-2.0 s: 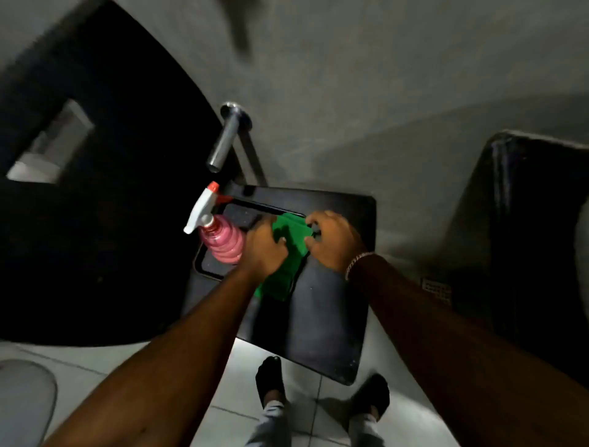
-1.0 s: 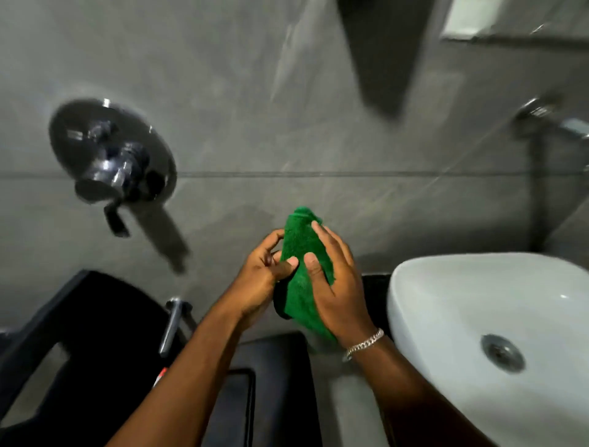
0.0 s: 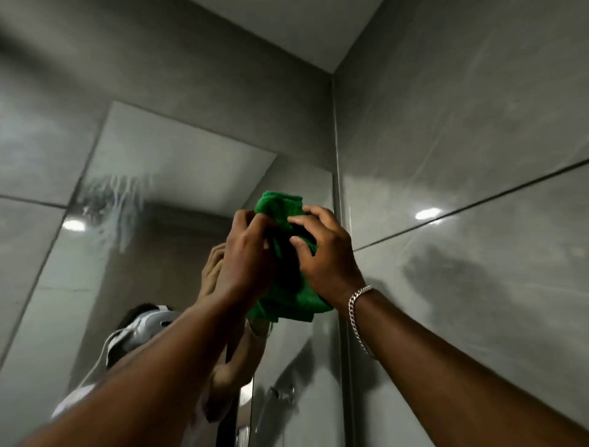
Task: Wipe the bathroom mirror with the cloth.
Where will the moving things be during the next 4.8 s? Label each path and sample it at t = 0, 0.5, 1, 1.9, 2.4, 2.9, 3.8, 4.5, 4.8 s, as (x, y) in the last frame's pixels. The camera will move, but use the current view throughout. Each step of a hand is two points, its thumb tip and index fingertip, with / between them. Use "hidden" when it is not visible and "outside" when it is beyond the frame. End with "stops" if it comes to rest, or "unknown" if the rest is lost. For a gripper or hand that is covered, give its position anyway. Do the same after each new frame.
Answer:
green cloth: (285, 258) (297, 202) (303, 187) (312, 232) (317, 265) hidden hidden (278, 433) (217, 406)
left hand: (273, 241)/(272, 230) (298, 201)/(293, 173) (326, 188)/(321, 156) (325, 240)/(330, 206) (334, 280)/(338, 242) unknown
right hand: (297, 240)/(293, 220) (365, 171)/(372, 138) (363, 178)/(375, 138) (360, 180)/(373, 138) (362, 184)/(374, 143) unknown

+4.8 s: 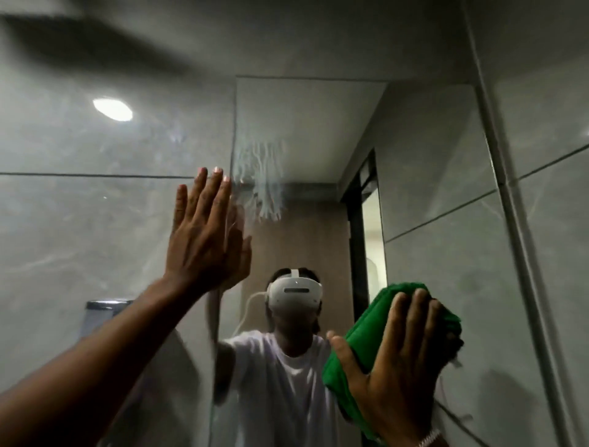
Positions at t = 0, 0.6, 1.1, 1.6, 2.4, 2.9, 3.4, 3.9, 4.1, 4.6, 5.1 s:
green cloth: (387, 350) (276, 195) (270, 156) (262, 121) (254, 170) (239, 277) (229, 397) (248, 428) (282, 428) outside outside
left hand: (239, 225)/(225, 182) (192, 190)/(182, 140) (185, 163)/(182, 116) (199, 139)/(192, 97) (213, 196)/(200, 151) (213, 261)/(204, 205) (196, 304)/(193, 248) (154, 359)/(140, 287) (158, 382)/(149, 306) outside/(267, 442) outside
right hand: (333, 343)/(400, 299) (229, 184)/(279, 136) (231, 138)/(271, 95) (227, 121)/(244, 72) (220, 188)/(230, 134) (212, 319)/(213, 250) outside/(187, 374) outside/(211, 418) outside/(246, 404) outside/(299, 391) outside

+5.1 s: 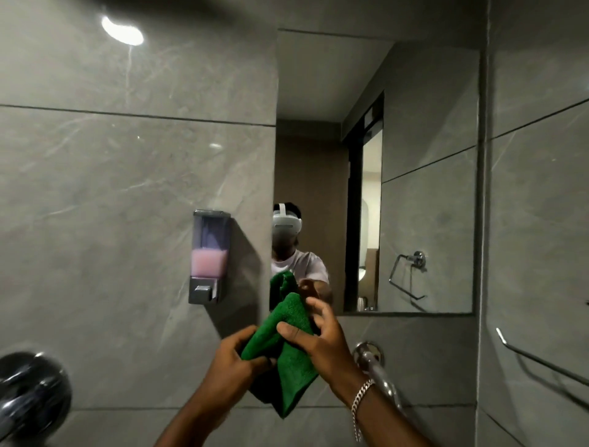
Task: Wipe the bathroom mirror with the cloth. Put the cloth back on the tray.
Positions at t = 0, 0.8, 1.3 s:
green cloth: (287, 352) outside outside
left hand: (268, 368)/(274, 344) outside outside
right hand: (273, 335)/(288, 311) outside outside

